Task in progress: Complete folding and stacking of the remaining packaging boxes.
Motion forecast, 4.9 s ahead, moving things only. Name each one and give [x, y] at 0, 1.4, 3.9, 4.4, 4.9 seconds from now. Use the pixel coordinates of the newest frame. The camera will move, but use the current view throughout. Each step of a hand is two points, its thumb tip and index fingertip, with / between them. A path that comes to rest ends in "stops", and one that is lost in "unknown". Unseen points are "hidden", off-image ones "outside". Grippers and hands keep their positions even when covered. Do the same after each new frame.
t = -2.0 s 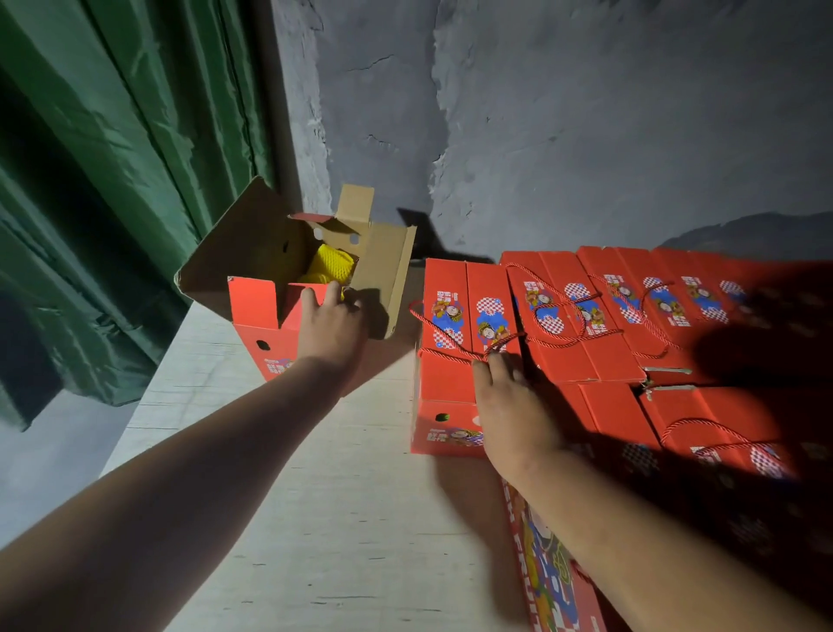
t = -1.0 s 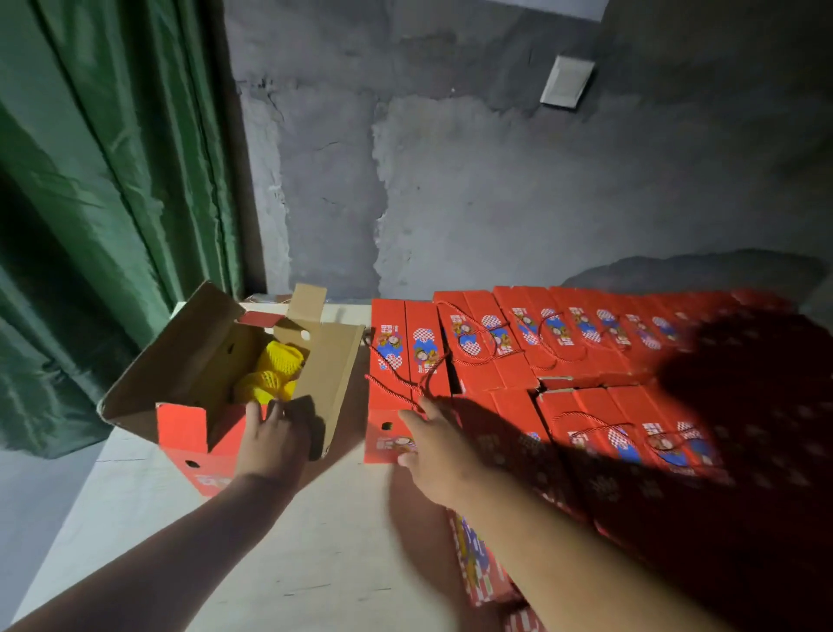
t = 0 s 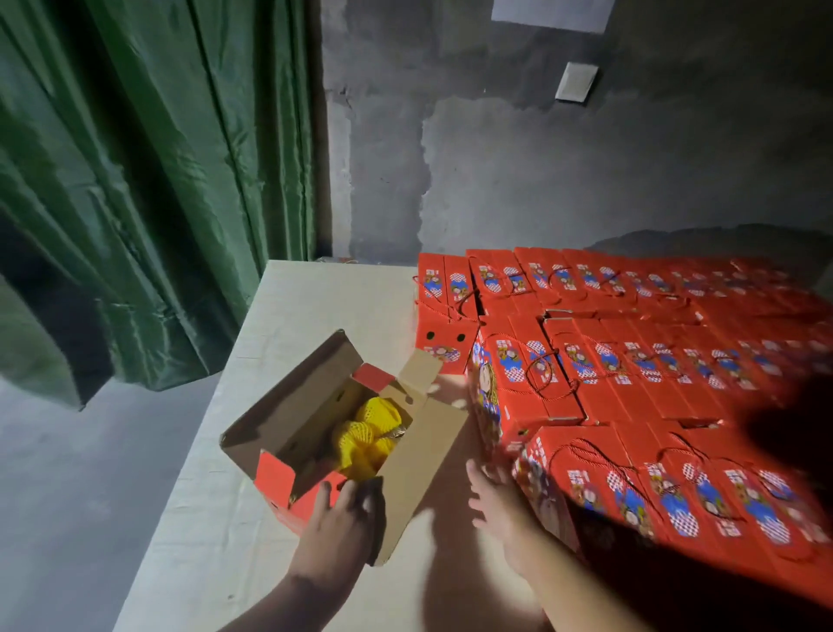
red cardboard fruit gift box: [345, 450] outside outside outside outside
left hand: [344, 549]/[358, 488] outside unknown
right hand: [464, 463]/[471, 467] outside outside outside outside

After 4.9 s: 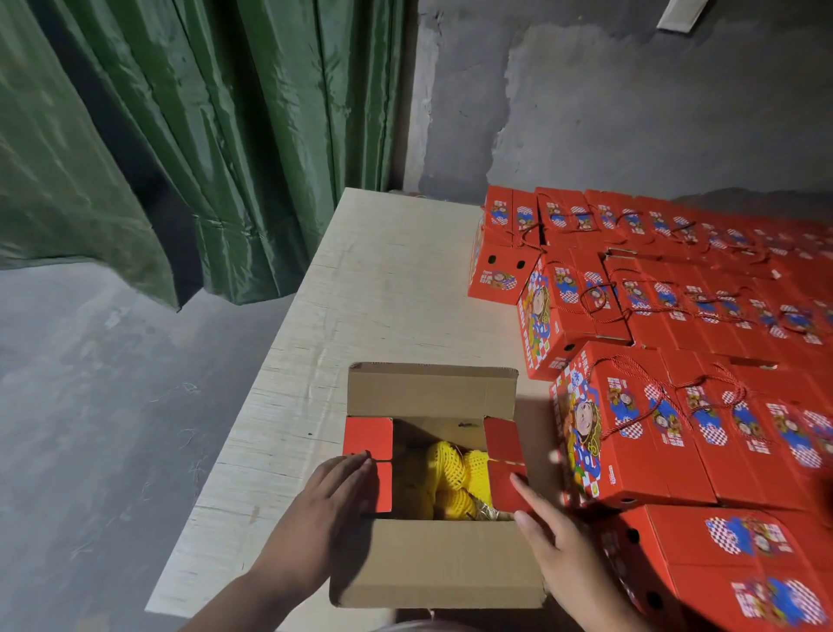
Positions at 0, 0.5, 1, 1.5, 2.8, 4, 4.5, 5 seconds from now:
red cardboard fruit gift box: [436, 485] [435, 483] [433, 483] [432, 482] [431, 480] [434, 483] [433, 466] [435, 463]
left hand: [354, 518]/[371, 457] [354, 504]/[373, 456] [360, 498]/[371, 456] [354, 500]/[351, 436] [375, 491]/[369, 441] [336, 556]/[361, 473] [357, 504]/[363, 455] [369, 505]/[368, 445]
right hand: [518, 513]/[509, 474] [520, 509]/[506, 475] [521, 512]/[509, 472] [496, 508]/[520, 446] [480, 500]/[504, 444] [525, 507]/[500, 469] [516, 517]/[503, 475] [513, 484]/[513, 458]

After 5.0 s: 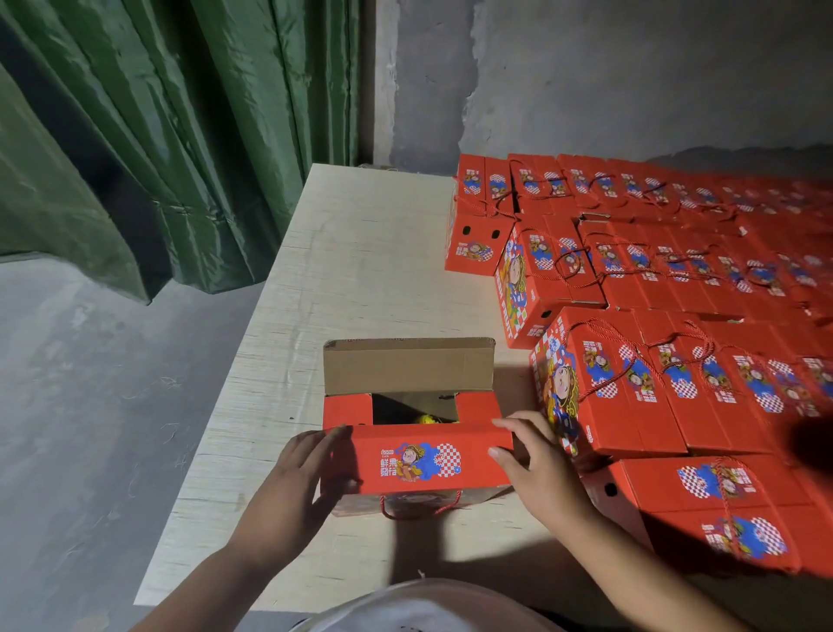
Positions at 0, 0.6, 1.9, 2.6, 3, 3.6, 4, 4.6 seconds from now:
left hand: [352, 483]/[346, 424] [364, 501]/[358, 427] [366, 495]/[347, 433] [357, 473]/[350, 423] [366, 471]/[358, 441] [390, 460]/[403, 440] [454, 428]/[450, 441] [458, 433]/[461, 428]
right hand: [494, 451]/[492, 426] [474, 491]/[485, 426] [473, 491]/[482, 426] [468, 477]/[480, 427] [464, 469]/[478, 444] [464, 467]/[472, 435] [465, 464]/[470, 432] [463, 464]/[469, 411]

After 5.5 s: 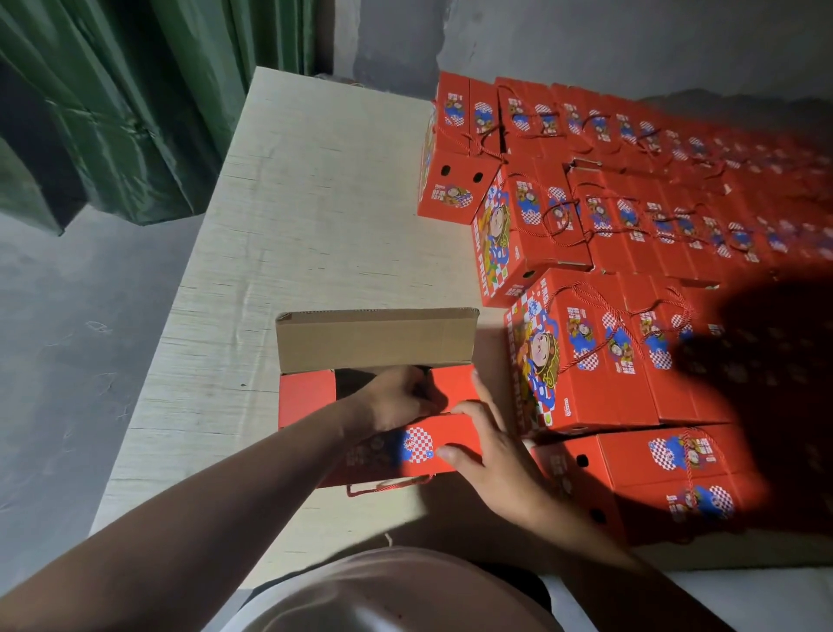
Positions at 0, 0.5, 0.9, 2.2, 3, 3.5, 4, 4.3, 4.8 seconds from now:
red cardboard fruit gift box: [380, 414] [381, 413] [381, 414] [385, 416] [386, 417] [387, 427] stops
left hand: [440, 406]/[437, 405] [387, 468]/[404, 413] [319, 473]/[305, 406] [311, 416]/[294, 408] [313, 418]/[306, 371] [292, 410]/[301, 373] [294, 444]/[296, 386] [299, 437]/[297, 385] [345, 427]/[313, 362]
right hand: [441, 449]/[448, 417] [450, 449]/[457, 416] [440, 447]/[451, 417] [451, 408]/[479, 348] [449, 408]/[449, 365] [459, 408]/[459, 356] [478, 419]/[458, 369] [464, 430]/[462, 376] [450, 416]/[455, 362]

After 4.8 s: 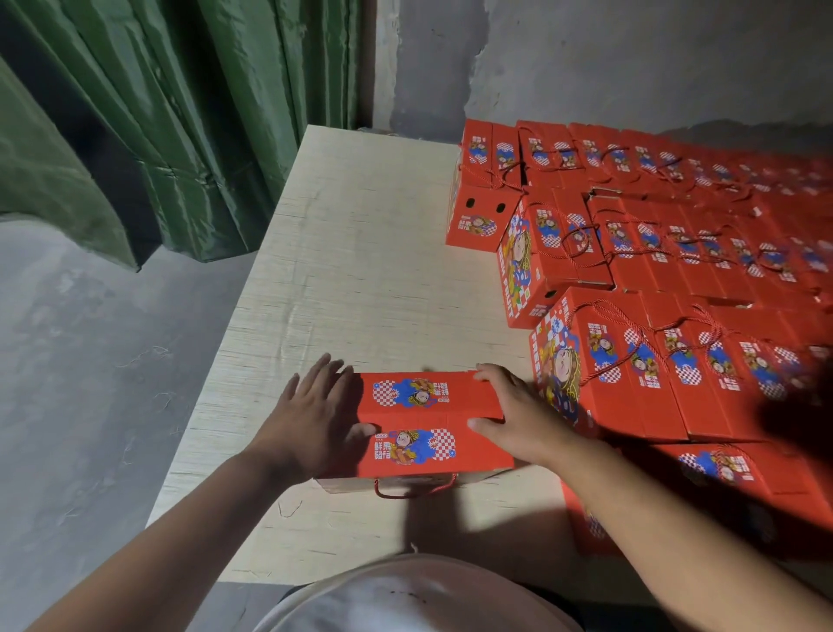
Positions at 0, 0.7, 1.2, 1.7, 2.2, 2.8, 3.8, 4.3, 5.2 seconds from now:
left hand: [374, 422]/[347, 367] [389, 415]/[362, 359] [388, 411]/[363, 358] [404, 411]/[359, 358] [406, 411]/[362, 353] [351, 394]/[348, 365] [379, 410]/[379, 359] stops
right hand: [471, 419]/[476, 370] [470, 410]/[464, 364] [469, 406]/[461, 361] [463, 411]/[459, 366] [456, 409]/[456, 363] [468, 404]/[458, 375] [452, 408]/[452, 360] stops

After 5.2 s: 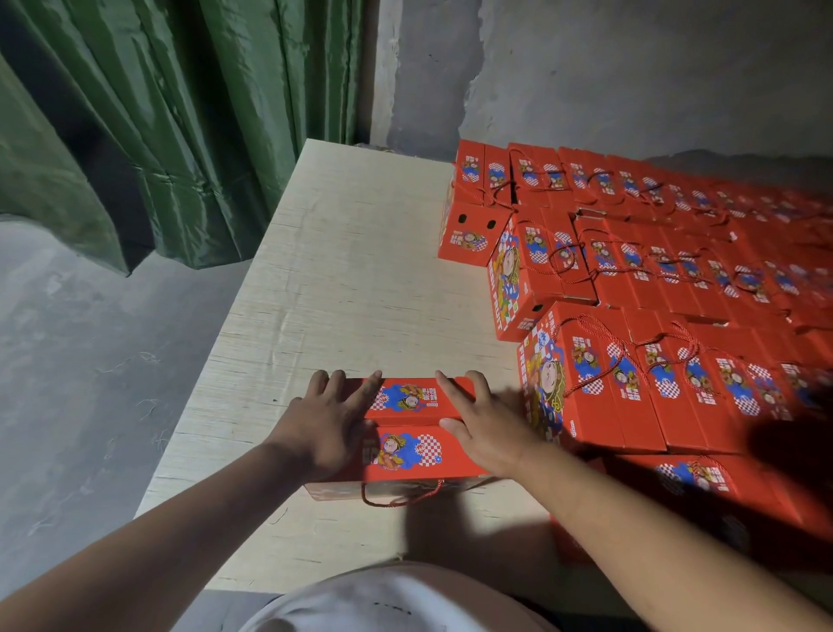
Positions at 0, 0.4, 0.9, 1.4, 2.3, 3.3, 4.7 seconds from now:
left hand: [372, 418]/[375, 367] [366, 400]/[368, 367] [335, 397]/[338, 393] [330, 396]/[335, 389] [326, 400]/[332, 388] [328, 402]/[336, 389] [368, 364]/[339, 387]
right hand: [441, 415]/[442, 370] [453, 399]/[454, 362] [470, 403]/[462, 394] [469, 406]/[462, 396] [469, 406]/[462, 401] [468, 408]/[461, 399] [476, 451]/[434, 493]

